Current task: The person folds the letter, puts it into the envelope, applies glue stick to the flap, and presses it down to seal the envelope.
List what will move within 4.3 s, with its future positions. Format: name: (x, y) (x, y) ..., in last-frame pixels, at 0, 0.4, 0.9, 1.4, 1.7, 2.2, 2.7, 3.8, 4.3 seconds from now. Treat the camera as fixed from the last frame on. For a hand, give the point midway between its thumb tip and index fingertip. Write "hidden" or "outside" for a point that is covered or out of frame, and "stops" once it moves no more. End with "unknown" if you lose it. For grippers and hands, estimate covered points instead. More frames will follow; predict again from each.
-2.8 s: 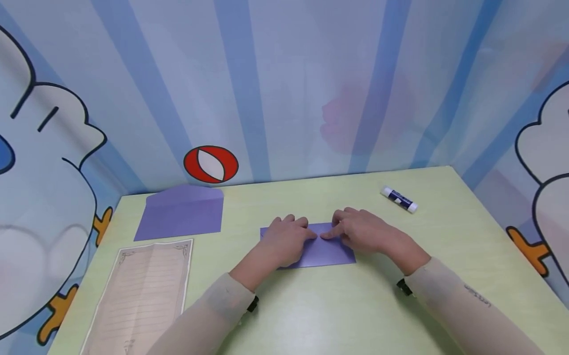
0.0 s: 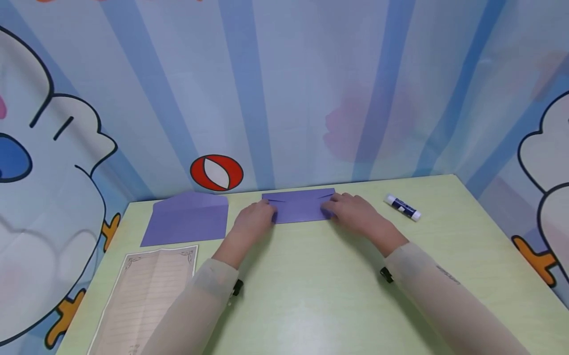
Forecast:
cream letter paper with decorative border: (147, 304) (147, 304) (147, 304) (147, 304) (147, 304) (151, 302) (151, 303) (192, 264) (257, 236)
left hand: (272, 217) (271, 214) (239, 217) (174, 240) (149, 258) (150, 270) (151, 268) (184, 218) (238, 198)
right hand: (324, 209) (325, 211) (333, 211) (342, 216) (344, 217) (344, 220) (342, 221) (339, 215) (327, 208)

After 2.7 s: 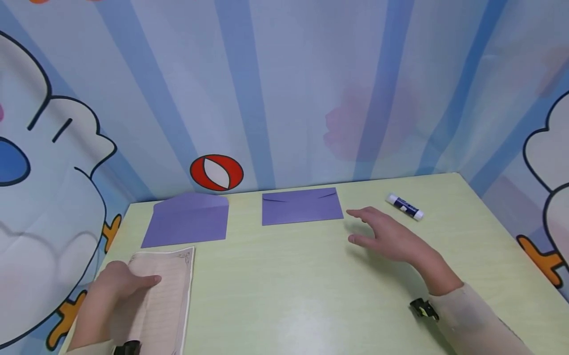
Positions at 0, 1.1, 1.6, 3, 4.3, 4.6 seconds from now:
cream letter paper with decorative border: (151, 305) (191, 267) (257, 238) (306, 222) (303, 207) (304, 205)
left hand: (152, 269) (184, 219) (238, 198) (273, 207) (262, 192) (270, 196)
right hand: (343, 221) (340, 215) (327, 208) (333, 198) (326, 198) (328, 196)

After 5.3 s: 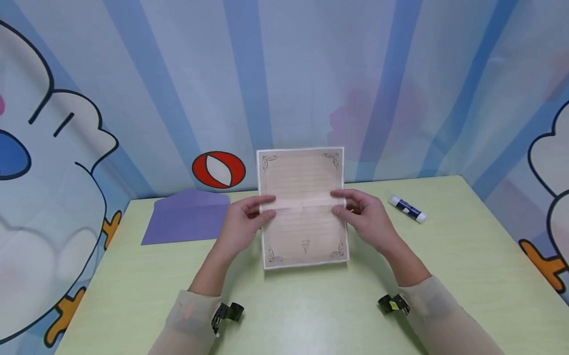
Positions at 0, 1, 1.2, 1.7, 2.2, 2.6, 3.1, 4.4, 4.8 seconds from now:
cream letter paper with decorative border: (303, 207) (304, 224) (305, 222) (312, 238) (308, 268) (307, 256) (299, 218) (306, 227) (305, 224)
left hand: (275, 203) (272, 206) (272, 208) (276, 220) (294, 238) (290, 232) (275, 210) (278, 210) (280, 208)
right hand: (328, 199) (334, 201) (334, 201) (333, 203) (318, 222) (321, 211) (325, 207) stops

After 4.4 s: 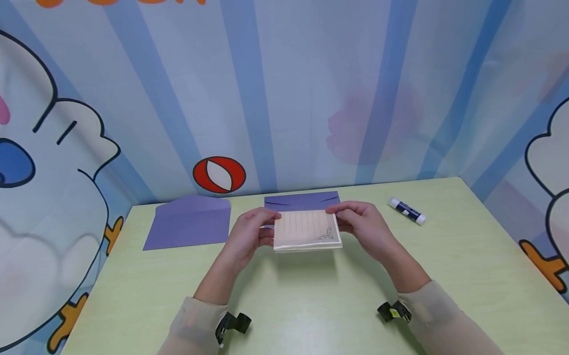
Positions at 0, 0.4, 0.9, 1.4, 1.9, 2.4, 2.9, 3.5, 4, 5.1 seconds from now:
cream letter paper with decorative border: (307, 230) (305, 227) (308, 231) (315, 249) (317, 247) (333, 236) (318, 247) (309, 235) (297, 210) (315, 209)
left hand: (278, 213) (280, 211) (287, 219) (308, 232) (308, 230) (308, 235) (309, 232) (291, 217) (271, 203) (296, 223)
right hand: (327, 209) (327, 207) (325, 216) (307, 229) (311, 225) (323, 213) (312, 226) (319, 219) (333, 199) (326, 207)

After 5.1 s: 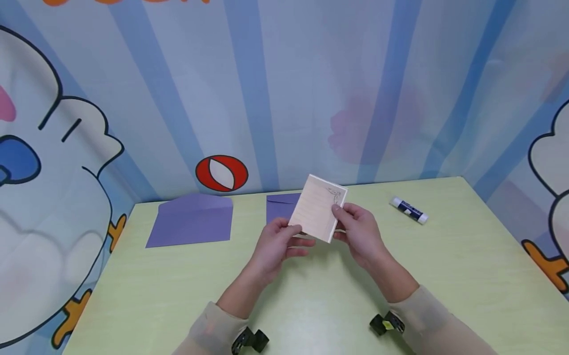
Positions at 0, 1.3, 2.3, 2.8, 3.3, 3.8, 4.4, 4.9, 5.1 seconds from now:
cream letter paper with decorative border: (317, 208) (351, 213) (349, 214) (349, 215) (345, 214) (327, 212) (320, 198) (315, 207) (317, 207)
purple envelope with open flap: (192, 221) (192, 222) (230, 257) (229, 258) (220, 240) (229, 224) (277, 211) (286, 216) (287, 216)
left hand: (298, 221) (179, 222) (209, 241) (204, 251) (196, 226) (202, 204) (257, 201) (265, 200) (268, 201)
right hand: (328, 206) (361, 207) (359, 209) (357, 209) (354, 209) (337, 209) (332, 201) (328, 206) (327, 206)

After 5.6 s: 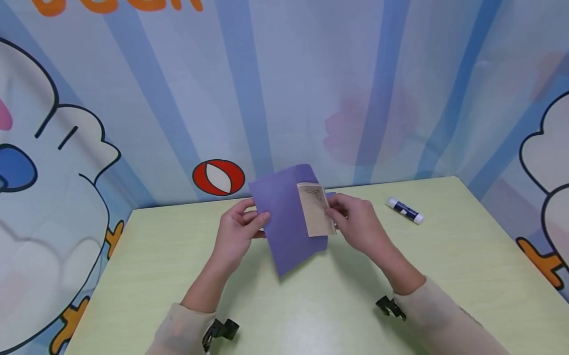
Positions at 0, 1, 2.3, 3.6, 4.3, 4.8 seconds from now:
purple envelope with open flap: (287, 219) (297, 216) (298, 219) (284, 207) (295, 225) (301, 246)
left hand: (269, 204) (272, 208) (274, 213) (271, 217) (252, 220) (256, 243)
right hand: (320, 207) (318, 210) (313, 213) (320, 217) (332, 223) (338, 233)

